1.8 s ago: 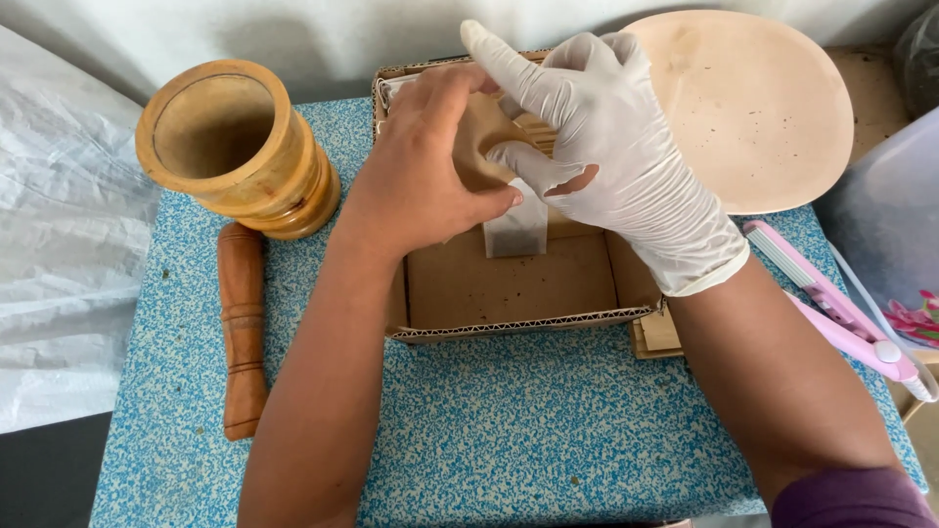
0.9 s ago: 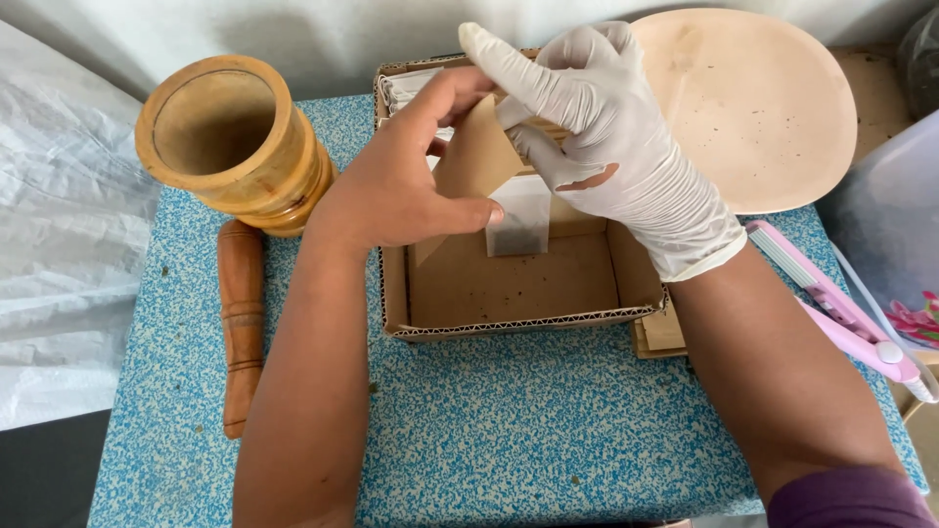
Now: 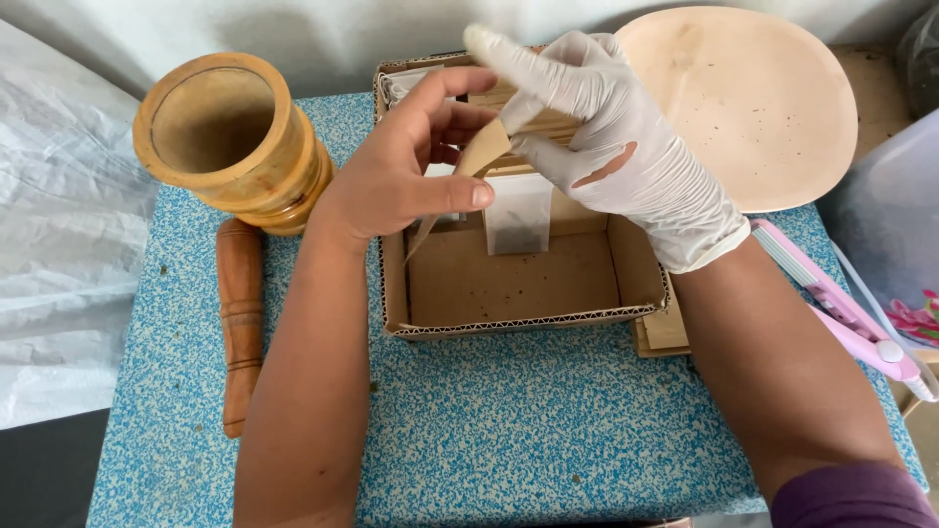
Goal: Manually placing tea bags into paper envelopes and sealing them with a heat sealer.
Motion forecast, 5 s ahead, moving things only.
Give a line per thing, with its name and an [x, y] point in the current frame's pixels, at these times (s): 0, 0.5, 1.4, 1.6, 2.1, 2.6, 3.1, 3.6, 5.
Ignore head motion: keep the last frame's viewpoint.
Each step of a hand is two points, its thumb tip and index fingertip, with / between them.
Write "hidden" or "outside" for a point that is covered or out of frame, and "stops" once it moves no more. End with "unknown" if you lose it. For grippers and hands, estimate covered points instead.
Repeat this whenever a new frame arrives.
brown paper envelope: [469, 164] [463, 162] [478, 124] [482, 125] [482, 127] [480, 125] [489, 131] [493, 126] [476, 102]
left hand: [490, 194]/[497, 84] [476, 213]/[486, 85] [497, 198]/[470, 85] [511, 216]/[469, 71] [506, 220]/[472, 74] [500, 215]/[463, 72] [508, 229]/[473, 78] [508, 225]/[477, 80] [512, 184]/[448, 85]
right hand: [543, 109]/[477, 43] [520, 128]/[486, 42] [511, 121]/[507, 27] [515, 108]/[526, 6] [500, 120]/outside [514, 113]/[521, 29] [516, 107]/outside [526, 99]/[534, 17] [507, 113]/outside

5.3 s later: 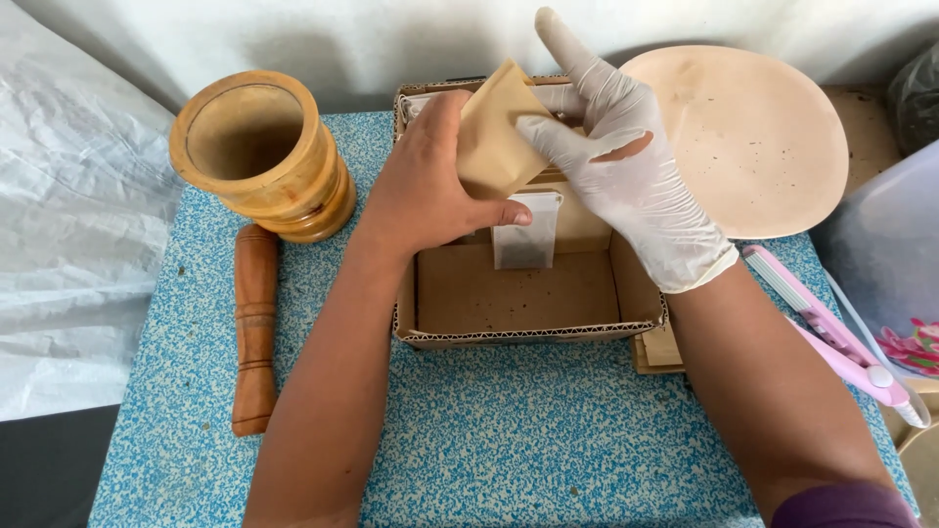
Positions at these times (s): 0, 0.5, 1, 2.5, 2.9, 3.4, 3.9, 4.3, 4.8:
brown paper envelope: [494, 136] [485, 131] [496, 141] [506, 157] [501, 153] [488, 140] [486, 149] stops
left hand: [532, 221]/[476, 114] [525, 190]/[465, 120] [528, 200]/[496, 71] [525, 243]/[492, 110] [527, 239]/[494, 112] [526, 200]/[478, 100] [525, 198]/[482, 122] [516, 221]/[494, 112] [495, 247]/[473, 118]
right hand: [528, 120]/[551, 22] [527, 130]/[548, 24] [522, 130]/[527, 79] [527, 127]/[541, 44] [528, 124]/[548, 18] [526, 131]/[539, 36] [512, 165]/[508, 73] [522, 152]/[520, 68] [526, 156]/[526, 63]

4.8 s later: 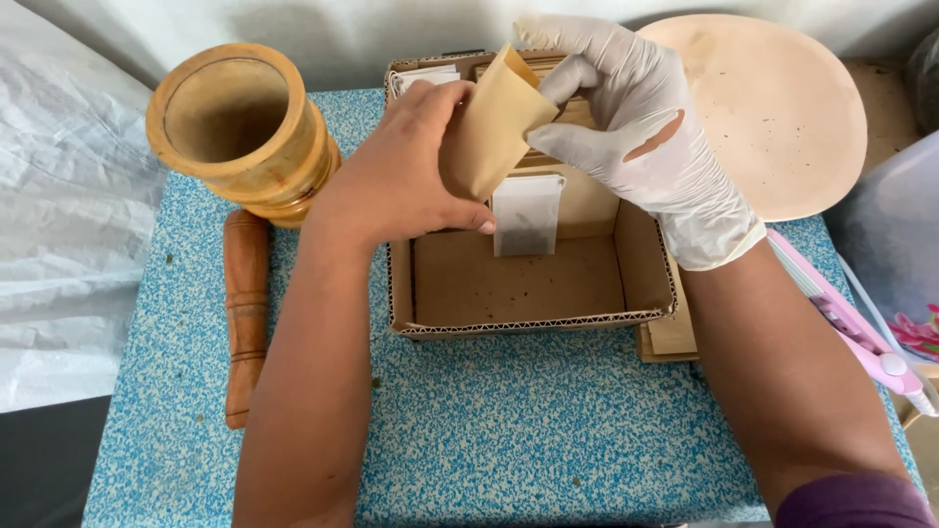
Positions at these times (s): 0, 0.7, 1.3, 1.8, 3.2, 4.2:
brown paper envelope: [493, 126] [493, 133] [514, 141] [500, 119] [464, 144] [478, 148]
left hand: [496, 234]/[471, 94] [513, 209]/[495, 90] [528, 228]/[497, 105] [534, 206]/[478, 66] [507, 184]/[470, 73] [508, 220]/[487, 90]
right hand: [529, 135]/[528, 31] [526, 150]/[529, 18] [531, 108]/[544, 19] [524, 113]/[531, 16] [514, 140]/[512, 36] [540, 135]/[500, 55]

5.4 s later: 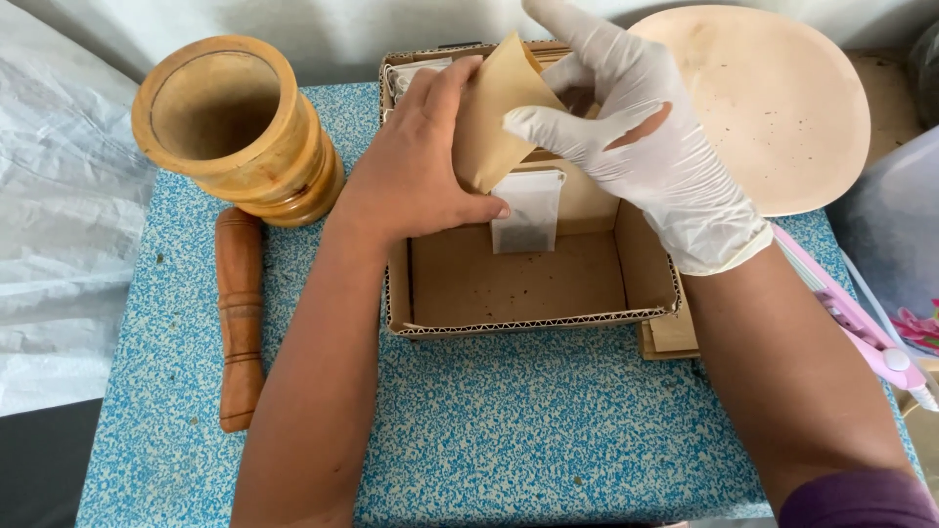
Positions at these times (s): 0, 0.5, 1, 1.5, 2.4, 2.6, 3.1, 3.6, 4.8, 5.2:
brown paper envelope: [493, 117] [507, 103] [499, 110] [510, 129] [504, 132] [499, 129] [497, 128] [484, 140] [487, 160] [486, 160]
left hand: [505, 215]/[480, 65] [511, 220]/[474, 60] [519, 208]/[472, 62] [513, 228]/[486, 79] [440, 164]/[432, 120] [488, 204]/[467, 55] [522, 193]/[488, 68] [526, 180]/[482, 61] [532, 204]/[475, 93] [531, 208]/[473, 89]
right hand: [512, 117]/outside [537, 85]/outside [529, 101]/[538, 1] [524, 99]/outside [530, 101]/[526, 6] [530, 103]/outside [550, 76]/[528, 48] [536, 96]/outside [543, 161]/[495, 76] [543, 167]/[492, 78]

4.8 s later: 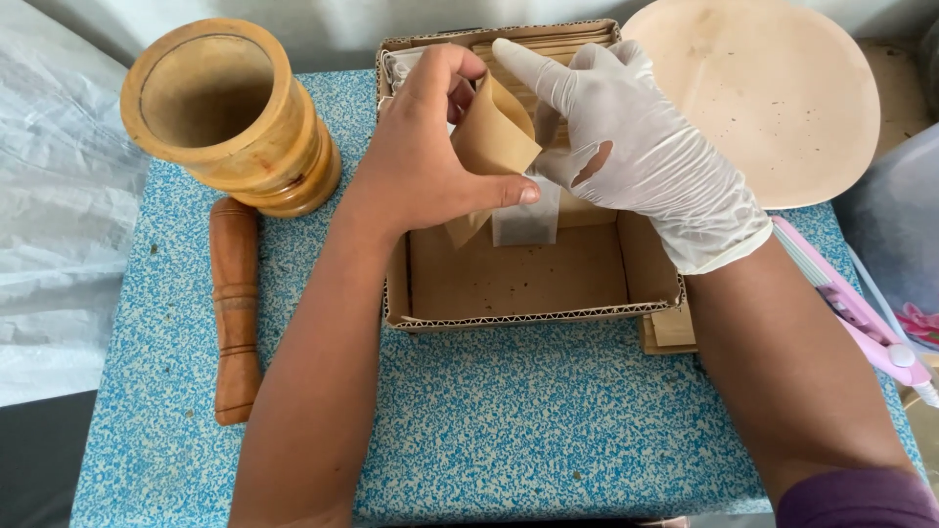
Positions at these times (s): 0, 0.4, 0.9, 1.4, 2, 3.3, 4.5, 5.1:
white tea bag: [525, 214] [525, 214] [525, 214] [525, 214] [524, 218] [546, 203] [548, 56] [567, 69]
left hand: [534, 196]/[476, 80] [533, 199]/[475, 76] [529, 201]/[476, 79] [527, 204]/[481, 80] [524, 207]/[481, 82] [526, 208]/[485, 97] [528, 208]/[489, 100] [531, 207]/[482, 95]
right hand: [546, 152]/[497, 63] [546, 158]/[494, 65] [561, 147]/[513, 42] [539, 163]/[492, 68] [535, 181]/[527, 23] [531, 197]/[568, 154] [568, 43]/outside [575, 53]/outside

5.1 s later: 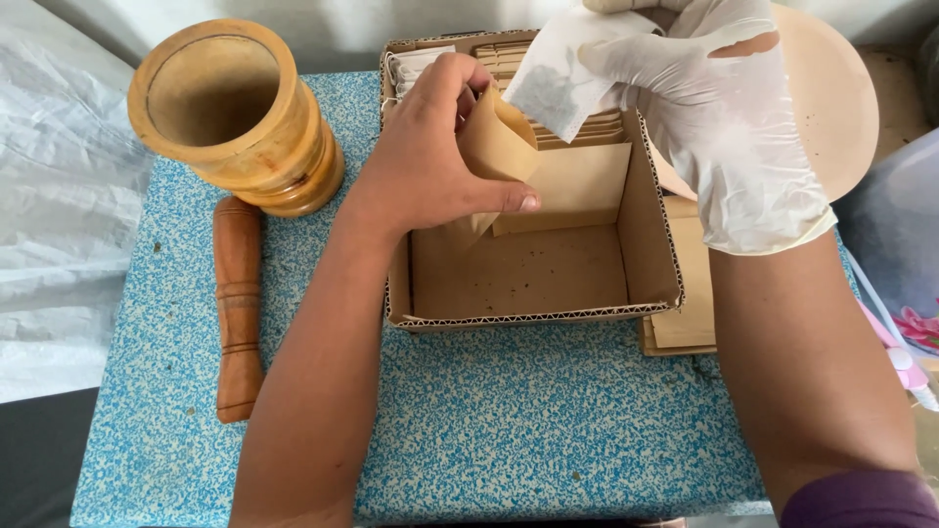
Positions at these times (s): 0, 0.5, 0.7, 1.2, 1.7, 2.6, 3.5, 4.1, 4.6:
brown paper envelope: [494, 153] [494, 153] [496, 148] [490, 145] [489, 134] [486, 126] stops
white tea bag: [569, 70] [551, 74] [548, 62] [544, 55] [544, 50] [523, 62] [525, 53] [516, 57] [514, 64]
left hand: [532, 208]/[484, 97] [535, 206]/[490, 93] [535, 199]/[493, 80] [532, 185]/[484, 81] [535, 174]/[485, 76] [531, 163]/[479, 63] [533, 158]/[480, 54] [534, 156]/[476, 64] [530, 157]/[480, 66]
right hand: [576, 56]/outside [568, 80]/[563, 42] [559, 82]/[556, 71] [537, 93]/[537, 24] [528, 88]/[545, 7] [535, 123]/[507, 14] [534, 116]/[509, 13] [514, 125]/[500, 22] [507, 132]/[497, 31]

